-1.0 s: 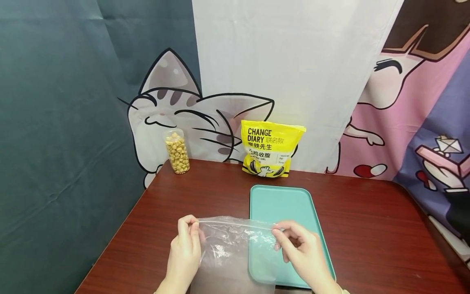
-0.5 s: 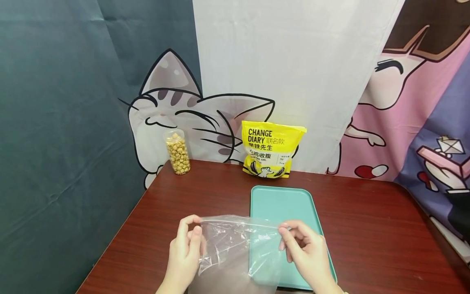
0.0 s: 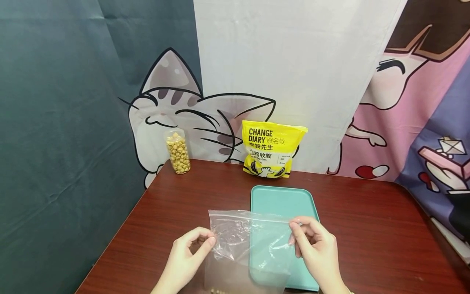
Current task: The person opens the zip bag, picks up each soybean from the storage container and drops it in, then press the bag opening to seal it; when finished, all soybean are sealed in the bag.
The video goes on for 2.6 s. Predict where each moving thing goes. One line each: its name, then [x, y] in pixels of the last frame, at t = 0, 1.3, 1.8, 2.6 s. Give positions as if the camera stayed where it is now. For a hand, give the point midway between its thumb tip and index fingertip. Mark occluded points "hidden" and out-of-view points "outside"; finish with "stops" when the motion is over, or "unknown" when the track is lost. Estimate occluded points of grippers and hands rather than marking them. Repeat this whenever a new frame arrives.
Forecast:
clear plastic zip bag with soybeans: [248, 258] [230, 257] [224, 247] [219, 233]
left hand: [214, 240] [195, 214] [197, 202] [197, 195]
right hand: [292, 227] [271, 221] [257, 203] [244, 195]

